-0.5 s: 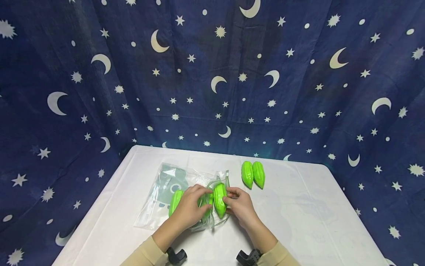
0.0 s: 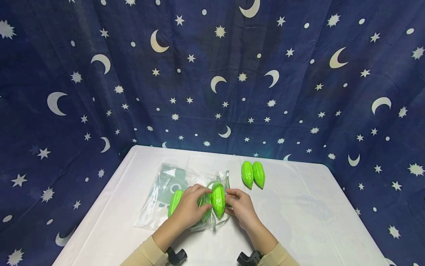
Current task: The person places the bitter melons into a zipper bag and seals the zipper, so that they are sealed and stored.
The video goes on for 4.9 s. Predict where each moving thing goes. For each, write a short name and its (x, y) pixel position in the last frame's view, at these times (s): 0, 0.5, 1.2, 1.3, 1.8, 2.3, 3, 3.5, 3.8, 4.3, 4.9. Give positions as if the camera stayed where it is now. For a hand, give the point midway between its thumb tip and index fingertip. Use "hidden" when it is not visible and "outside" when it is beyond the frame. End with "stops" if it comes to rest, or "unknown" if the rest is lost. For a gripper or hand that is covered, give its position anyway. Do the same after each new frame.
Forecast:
green bitter melon: (218, 201) (217, 202) (214, 203) (214, 203) (209, 203) (206, 203) stops
right hand: (227, 195) (227, 197) (225, 198) (224, 199) (221, 200) (218, 202) (220, 202) (222, 202) (224, 201) (226, 201) (232, 200)

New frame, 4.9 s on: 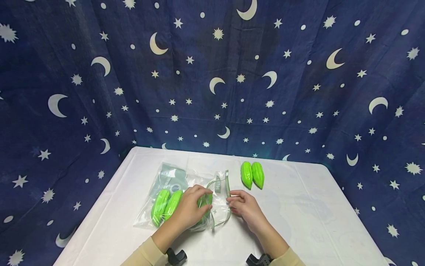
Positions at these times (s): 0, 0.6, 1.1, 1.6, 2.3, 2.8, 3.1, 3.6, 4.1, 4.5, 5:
right hand: (231, 200) (237, 199) (242, 197) (250, 193) (259, 190) (266, 187) (268, 184) (270, 178) (269, 175) (268, 172) (267, 169)

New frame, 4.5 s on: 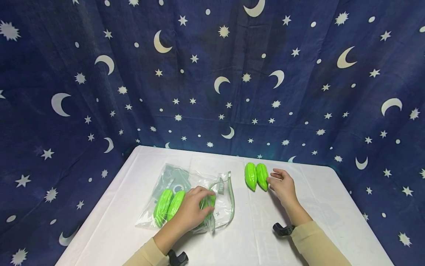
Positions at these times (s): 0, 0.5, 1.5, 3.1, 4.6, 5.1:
green bitter melon: (262, 177) (262, 177) (262, 177) (264, 179) (261, 188) (255, 192)
right hand: (273, 174) (272, 171) (269, 171) (268, 175) (266, 182) (259, 185)

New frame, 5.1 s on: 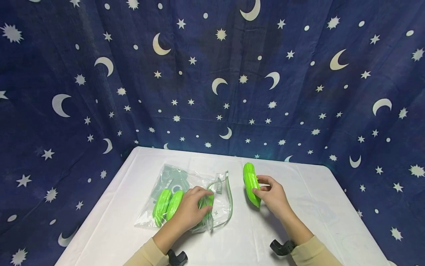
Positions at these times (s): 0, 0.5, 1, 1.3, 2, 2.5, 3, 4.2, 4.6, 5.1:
green bitter melon: (253, 190) (246, 193) (235, 199) (231, 202) (224, 203) (222, 203) (220, 204) stops
right hand: (256, 184) (249, 188) (238, 195) (233, 196) (227, 197) (225, 196) (224, 197) (229, 199) (232, 201) (230, 202)

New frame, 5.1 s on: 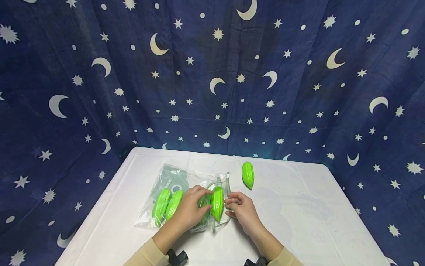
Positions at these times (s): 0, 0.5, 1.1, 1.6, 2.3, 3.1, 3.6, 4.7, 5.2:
green bitter melon: (217, 204) (215, 204) (212, 203) (210, 203) stops
right hand: (228, 202) (226, 202) (223, 204) (220, 205) (220, 204) (225, 203) (229, 200) (244, 191) (252, 186)

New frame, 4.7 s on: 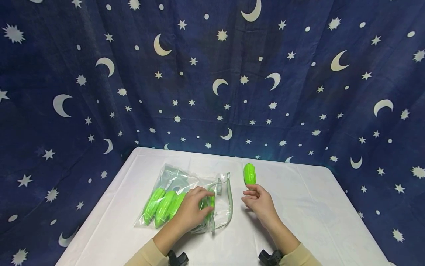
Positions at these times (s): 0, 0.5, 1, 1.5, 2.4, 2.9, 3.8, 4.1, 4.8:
right hand: (246, 193) (254, 188) (259, 185) (261, 181) (258, 175) (258, 171) (255, 172) (255, 173) (253, 176)

